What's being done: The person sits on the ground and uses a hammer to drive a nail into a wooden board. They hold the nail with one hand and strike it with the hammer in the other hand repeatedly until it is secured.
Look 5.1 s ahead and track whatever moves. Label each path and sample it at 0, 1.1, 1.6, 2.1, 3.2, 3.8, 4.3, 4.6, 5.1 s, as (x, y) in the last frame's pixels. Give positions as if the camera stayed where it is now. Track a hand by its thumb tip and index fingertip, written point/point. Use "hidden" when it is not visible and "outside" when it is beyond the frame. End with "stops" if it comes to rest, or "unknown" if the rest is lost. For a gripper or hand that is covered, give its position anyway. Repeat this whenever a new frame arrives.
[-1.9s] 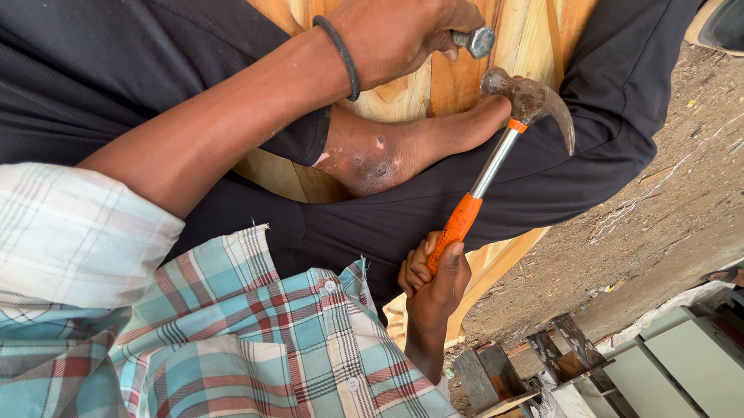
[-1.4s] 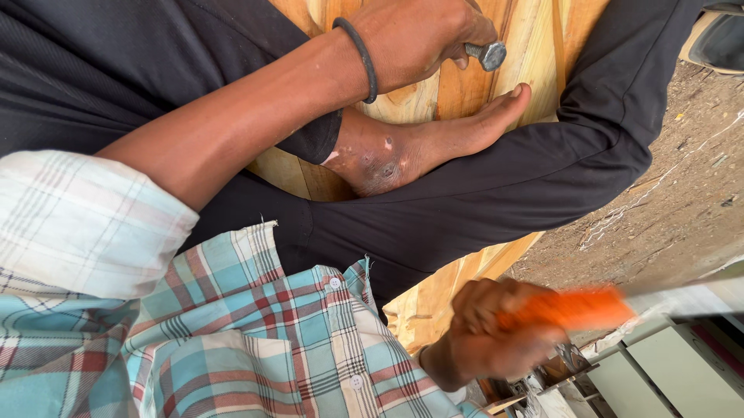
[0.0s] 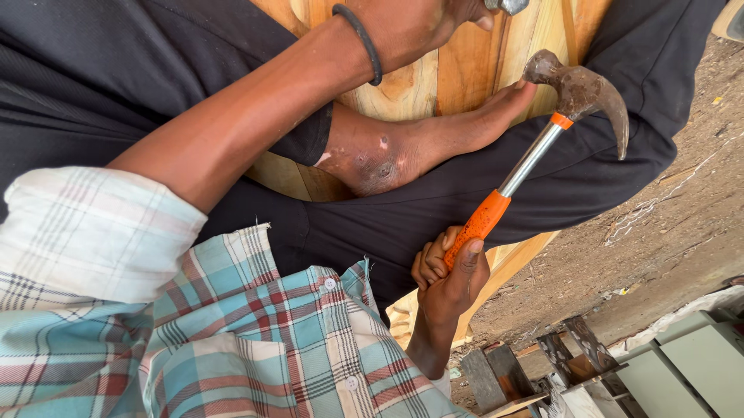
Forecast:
claw hammer with orange grip: (523, 170) (553, 121) (693, 318) (636, 190) (611, 194) (510, 154) (536, 168) (660, 261) (493, 150)
metal hex-head bolt: (503, 3) (514, 2) (512, 14) (509, 14) (478, 27) (483, 13) stops
left hand: (487, 5)/(482, 7) (484, 5)/(504, 3) (487, 6)/outside (480, 6)/(505, 2) (465, 26)/(474, 21) (466, 24)/(483, 8) stops
right hand: (485, 244)/(445, 246) (500, 216)/(461, 214) (558, 311)/(511, 268) (538, 254)/(494, 232) (526, 280)/(479, 256) (463, 229)/(434, 230) (480, 248)/(444, 241) (553, 312)/(503, 271) (455, 237)/(424, 228)

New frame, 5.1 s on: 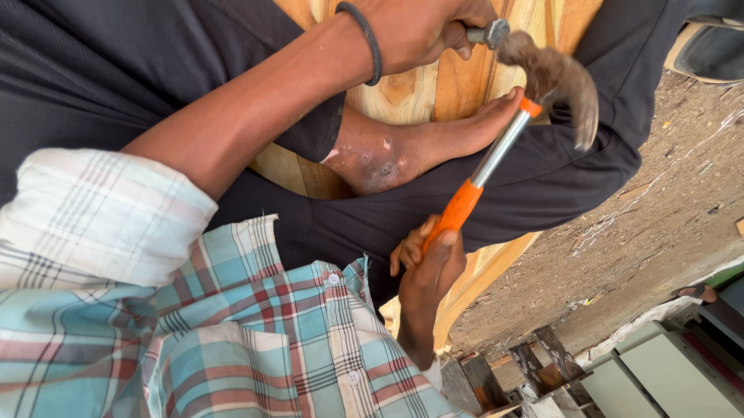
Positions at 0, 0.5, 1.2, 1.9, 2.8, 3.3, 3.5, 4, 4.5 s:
claw hammer with orange grip: (494, 158) (502, 155) (527, 161) (674, 282) (516, 149) (499, 145) (523, 159) (665, 280) (512, 144)
right hand: (457, 240)/(424, 231) (473, 237)/(432, 231) (480, 249)/(442, 241) (560, 317)/(505, 280) (483, 240)/(446, 232) (476, 239)/(444, 233) (478, 244)/(443, 236) (550, 300)/(499, 260) (477, 226)/(443, 228)

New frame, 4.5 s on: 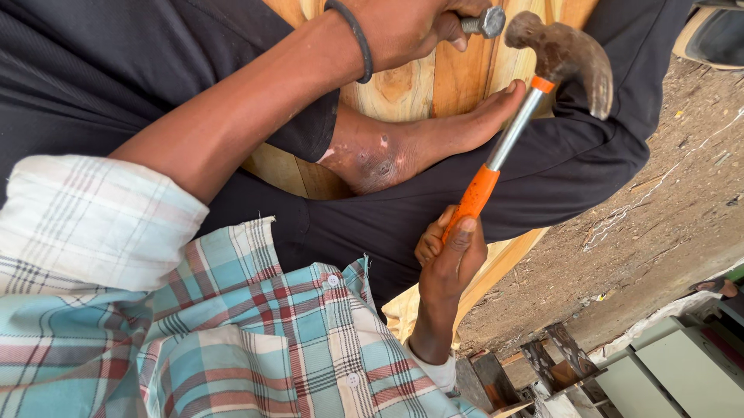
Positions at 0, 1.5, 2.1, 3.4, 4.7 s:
claw hammer with orange grip: (508, 139) (577, 194) (611, 204) (529, 150) (593, 175)
right hand: (476, 223)/(442, 226) (508, 253)/(462, 236) (529, 291)/(476, 262) (482, 243)/(446, 234) (516, 269)/(474, 247)

